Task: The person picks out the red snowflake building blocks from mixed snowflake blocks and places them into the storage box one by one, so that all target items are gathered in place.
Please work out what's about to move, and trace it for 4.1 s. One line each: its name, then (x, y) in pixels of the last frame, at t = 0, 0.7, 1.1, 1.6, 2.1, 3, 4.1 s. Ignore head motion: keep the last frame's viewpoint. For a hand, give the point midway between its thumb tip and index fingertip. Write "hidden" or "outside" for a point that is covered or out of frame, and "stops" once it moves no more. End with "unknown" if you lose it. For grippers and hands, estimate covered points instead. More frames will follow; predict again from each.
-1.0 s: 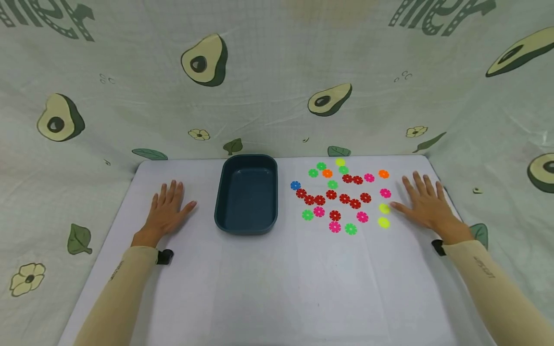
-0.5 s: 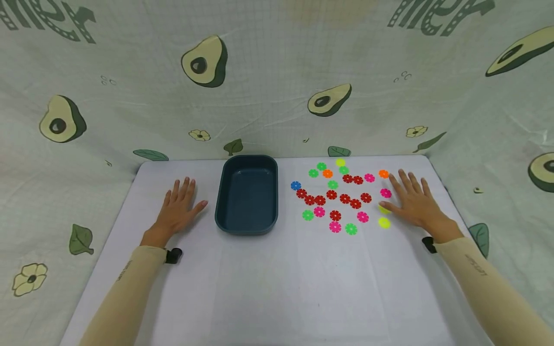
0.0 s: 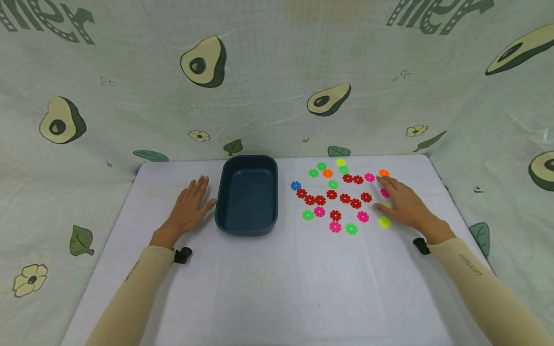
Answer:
red snowflake block: (366, 197) (366, 197) (366, 197) (366, 197) (366, 197) (329, 188) (276, 182)
left hand: (209, 188) (221, 189) stops
right hand: (381, 195) (375, 192) (373, 194) (370, 195) (370, 196) (333, 186) (279, 180)

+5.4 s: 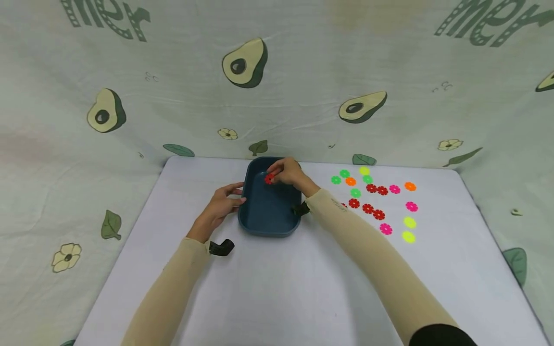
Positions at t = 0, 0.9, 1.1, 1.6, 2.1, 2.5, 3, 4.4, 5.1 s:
right hand: (271, 177) (266, 180) (265, 180) (265, 177) (271, 175) (287, 181) (323, 194) (363, 221) (359, 225)

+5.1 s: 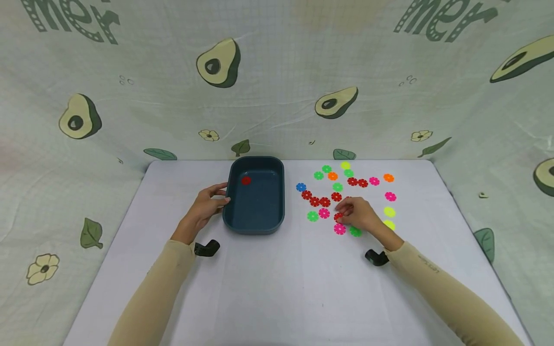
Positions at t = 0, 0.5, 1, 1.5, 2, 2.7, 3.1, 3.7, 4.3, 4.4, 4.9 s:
red snowflake block: (338, 217) (339, 219) (338, 215) (331, 208) (320, 202) (295, 189) (277, 185) (258, 185) (248, 185) (248, 186) (245, 189)
right hand: (340, 217) (342, 219) (342, 215) (335, 209) (325, 201) (298, 187) (279, 184) (258, 183) (249, 185) (248, 186) (246, 189)

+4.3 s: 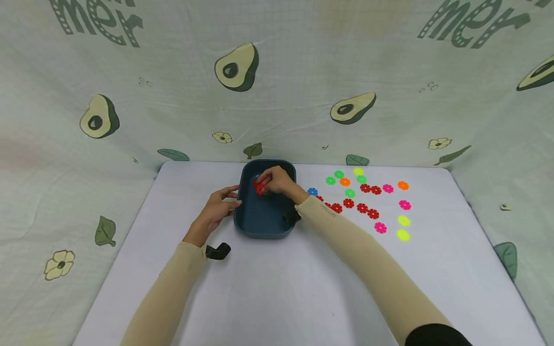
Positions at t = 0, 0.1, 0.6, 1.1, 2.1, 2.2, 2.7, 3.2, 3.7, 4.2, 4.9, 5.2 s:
right hand: (261, 188) (260, 189) (257, 191) (255, 190) (275, 181) (279, 181) (308, 188) (341, 198) (368, 200) (380, 205) (383, 209) (381, 210)

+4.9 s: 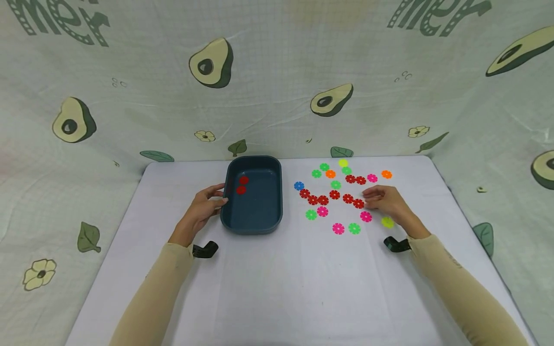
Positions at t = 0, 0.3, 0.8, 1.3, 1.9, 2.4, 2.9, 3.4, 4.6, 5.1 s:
red snowflake block: (358, 204) (358, 204) (358, 202) (359, 205) (350, 201) (336, 197) (322, 193) (301, 191) (255, 191) (243, 195)
right hand: (368, 200) (365, 200) (361, 202) (363, 203) (353, 200) (340, 196) (324, 192) (304, 189) (256, 191) (241, 195)

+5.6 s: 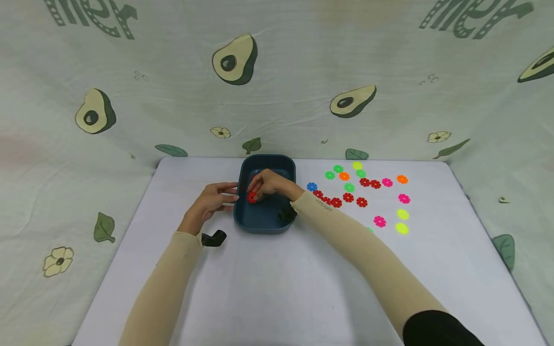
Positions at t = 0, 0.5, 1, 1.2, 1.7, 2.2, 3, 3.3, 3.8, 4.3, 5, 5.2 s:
right hand: (252, 197) (250, 199) (250, 197) (249, 194) (254, 190) (280, 190) (332, 197) (348, 201) (365, 201) (373, 200) (366, 199) (365, 200)

